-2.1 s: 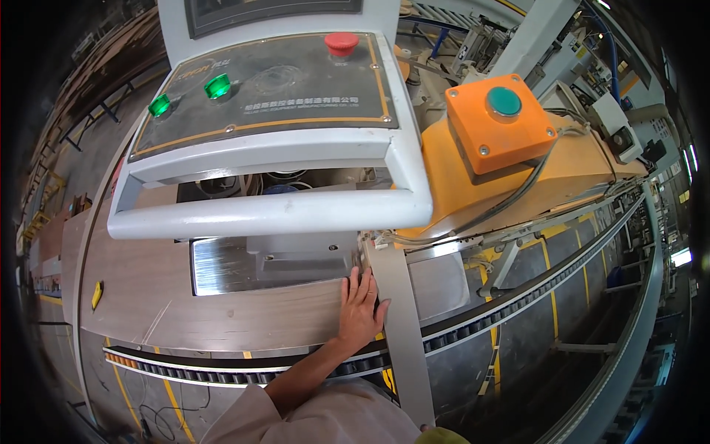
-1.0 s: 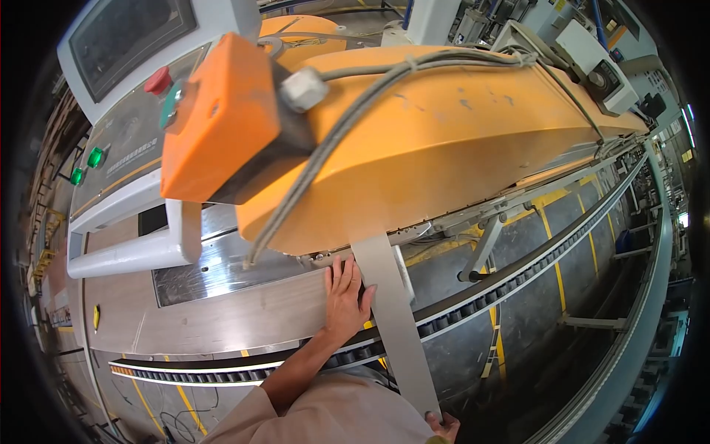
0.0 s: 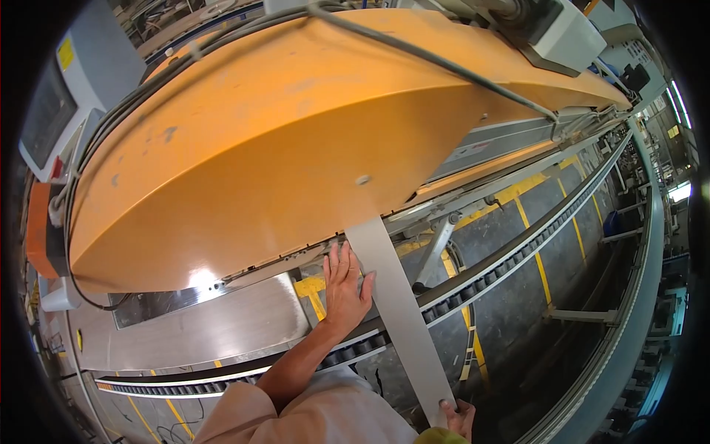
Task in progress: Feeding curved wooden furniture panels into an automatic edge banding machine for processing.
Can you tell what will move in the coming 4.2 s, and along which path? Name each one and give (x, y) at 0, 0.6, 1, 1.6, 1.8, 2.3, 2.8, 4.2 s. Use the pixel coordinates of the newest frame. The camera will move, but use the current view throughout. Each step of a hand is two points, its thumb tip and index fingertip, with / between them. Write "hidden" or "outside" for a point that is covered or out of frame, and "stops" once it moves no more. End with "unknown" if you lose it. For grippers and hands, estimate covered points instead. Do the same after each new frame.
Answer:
long narrow grey wooden panel with blue sticker: (408, 333) (453, 309) (482, 299) (514, 303) (528, 326) (550, 337) (539, 318) (587, 283)
left hand: (370, 276)/(353, 250) (420, 256)/(406, 232) (452, 240)/(438, 231) (470, 219)/(468, 222) (469, 208)/(464, 208) (486, 191)/(477, 177) (485, 171)/(478, 160) (534, 151)/(529, 153)
right hand: (444, 404)/(447, 411) (481, 379)/(484, 389) (502, 358)/(502, 365) (527, 329)/(523, 336) (534, 315)/(528, 325) (558, 314)/(572, 318) (547, 337)/(556, 345) (591, 296)/(601, 284)

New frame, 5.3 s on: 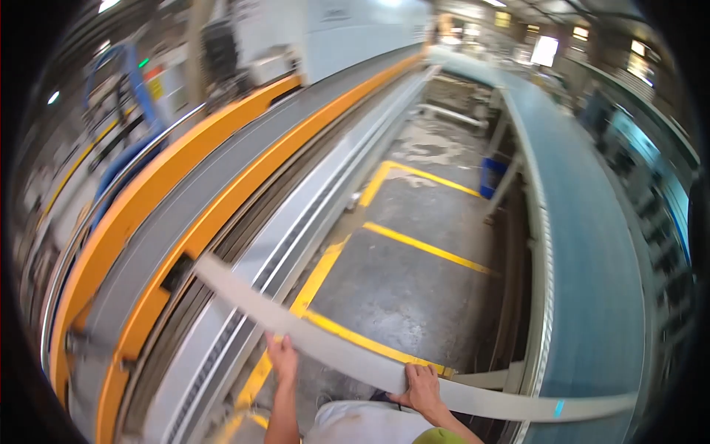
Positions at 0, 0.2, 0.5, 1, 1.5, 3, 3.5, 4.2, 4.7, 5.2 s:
long narrow grey wooden panel with blue sticker: (399, 379) (375, 344) (369, 319) (399, 294) (442, 290) (454, 217) (460, 198) (476, 191) (476, 173) (451, 145)
left hand: (288, 336)/(270, 325) (305, 314)/(281, 308) (316, 300)/(290, 296) (337, 273)/(313, 266) (329, 254)/(308, 250) (369, 195)/(349, 192) (380, 178)/(363, 175) (377, 160)/(362, 158) (391, 148)/(379, 148) (410, 138)/(396, 137)
right hand: (391, 395)/(407, 370) (406, 379)/(421, 352) (416, 358)/(430, 328) (434, 327)/(448, 300) (433, 300)/(444, 275) (455, 224)/(463, 210) (460, 203)/(467, 189) (482, 190)/(486, 178) (487, 179)/(489, 170) (494, 163)/(496, 155)

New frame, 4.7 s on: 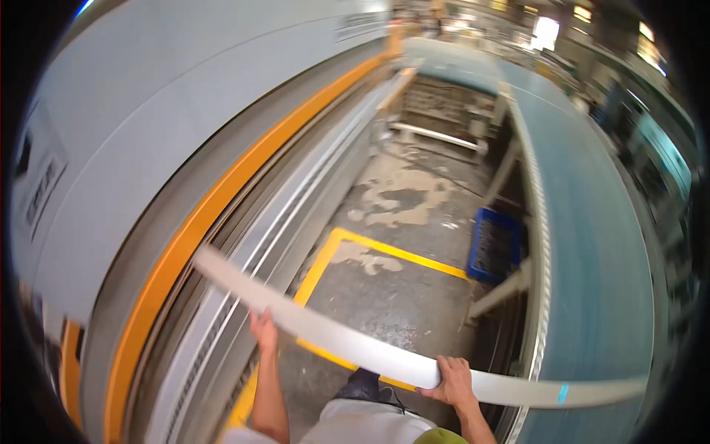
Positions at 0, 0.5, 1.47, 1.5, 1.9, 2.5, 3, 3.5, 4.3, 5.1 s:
long narrow grey wooden panel with blue sticker: (408, 367) (371, 307) (454, 289) (455, 288) (457, 266) (462, 225) (464, 198) (469, 187) (475, 168) (479, 141)
left hand: (267, 310)/(255, 302) (301, 284)/(280, 280) (308, 236)/(296, 232) (310, 232)/(298, 229) (317, 215)/(304, 213) (343, 192)/(326, 193) (360, 177)/(343, 176) (365, 160)/(349, 161) (376, 143)/(361, 144) (395, 124)/(384, 124)
right hand: (421, 391)/(438, 361) (450, 350)/(465, 323) (453, 294)/(462, 272) (453, 291)/(462, 268) (460, 264)/(467, 245) (472, 234)/(477, 218) (478, 211)/(484, 199) (478, 193)/(482, 183) (480, 166)/(484, 158) (484, 147)/(487, 142)

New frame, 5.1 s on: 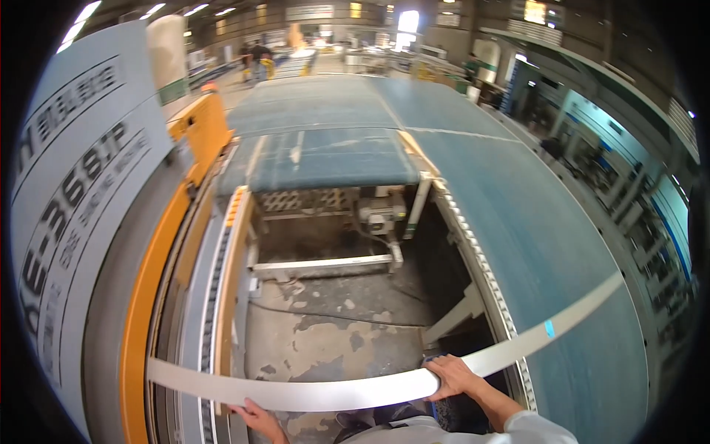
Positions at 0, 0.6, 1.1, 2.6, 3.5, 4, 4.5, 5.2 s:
long narrow grey wooden panel with blue sticker: (415, 384) (436, 335) (431, 308) (375, 219) (334, 189) (329, 173) (325, 167) (321, 188)
left hand: (247, 400)/(230, 399) (234, 356)/(219, 360) (232, 322)/(217, 326) (256, 241)/(242, 245) (283, 249)/(273, 258) (289, 286)/(285, 297) (286, 285)/(282, 296) (259, 218)/(249, 225)
right hand: (427, 397)/(427, 368) (410, 359)/(408, 329) (402, 323)/(399, 297) (382, 231)/(379, 205) (351, 196)/(349, 179) (348, 180)/(345, 166) (309, 176)/(314, 163) (376, 194)/(375, 179)

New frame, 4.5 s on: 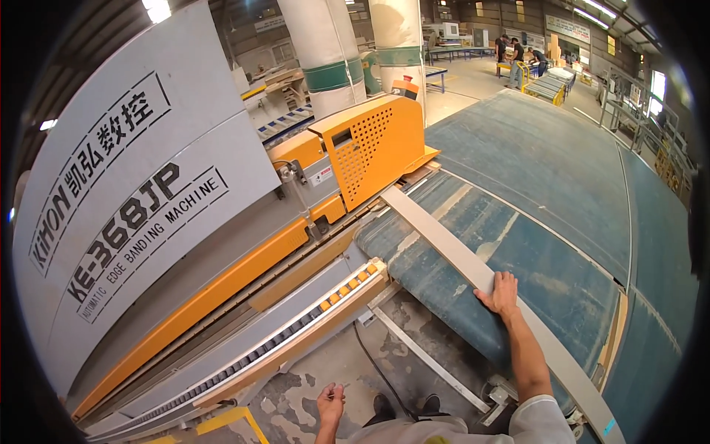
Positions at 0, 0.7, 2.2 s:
long narrow grey wooden panel with blue sticker: (505, 295) (474, 325) (476, 434)
left hand: (342, 386)/(335, 385) (366, 319)/(356, 311) (333, 271)/(332, 272)
right hand: (478, 292)/(498, 278) (508, 395)/(532, 370) outside/(488, 426)

